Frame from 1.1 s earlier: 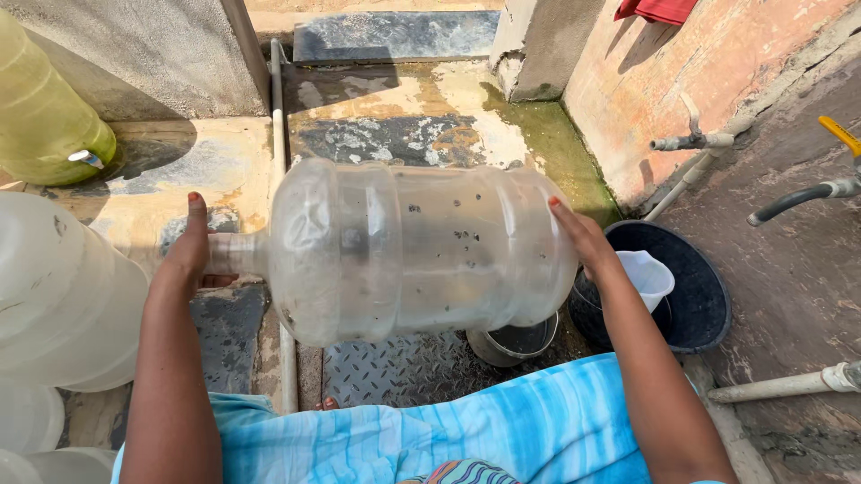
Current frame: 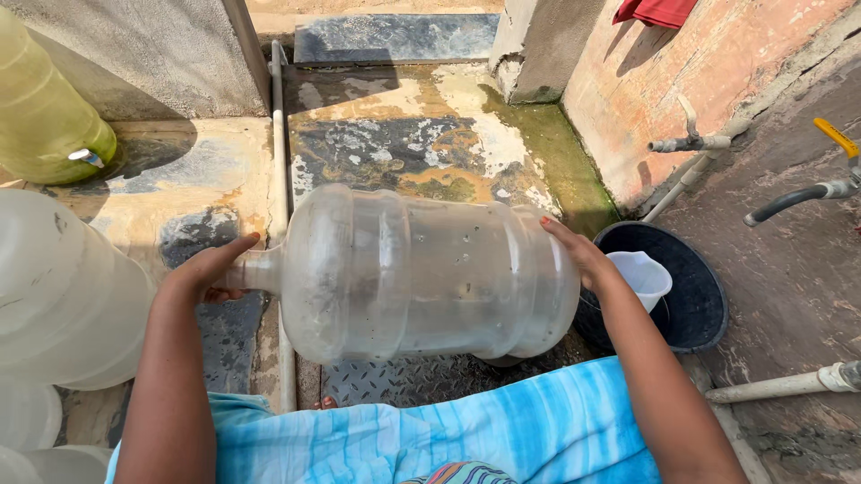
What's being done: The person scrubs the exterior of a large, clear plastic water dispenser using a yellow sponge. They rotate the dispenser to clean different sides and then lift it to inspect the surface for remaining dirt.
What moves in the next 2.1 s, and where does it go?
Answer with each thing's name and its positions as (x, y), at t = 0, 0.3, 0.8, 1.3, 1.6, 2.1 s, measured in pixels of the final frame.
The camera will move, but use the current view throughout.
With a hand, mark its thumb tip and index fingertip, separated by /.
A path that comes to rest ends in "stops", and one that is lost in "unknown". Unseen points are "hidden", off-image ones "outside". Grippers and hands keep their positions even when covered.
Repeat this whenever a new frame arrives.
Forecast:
large clear plastic water jug: (424, 276) (422, 161) (424, 191) (400, 139) (413, 165) (432, 261)
left hand: (252, 232)/(247, 264) (187, 200)/(177, 186) (214, 206)/(219, 216) (142, 193)/(132, 179) (111, 189)/(120, 185) (265, 234)/(247, 260)
right hand: (546, 215)/(538, 223) (641, 200)/(612, 164) (621, 191)/(580, 178) (636, 199)/(606, 161) (624, 201)/(588, 167) (553, 208)/(552, 223)

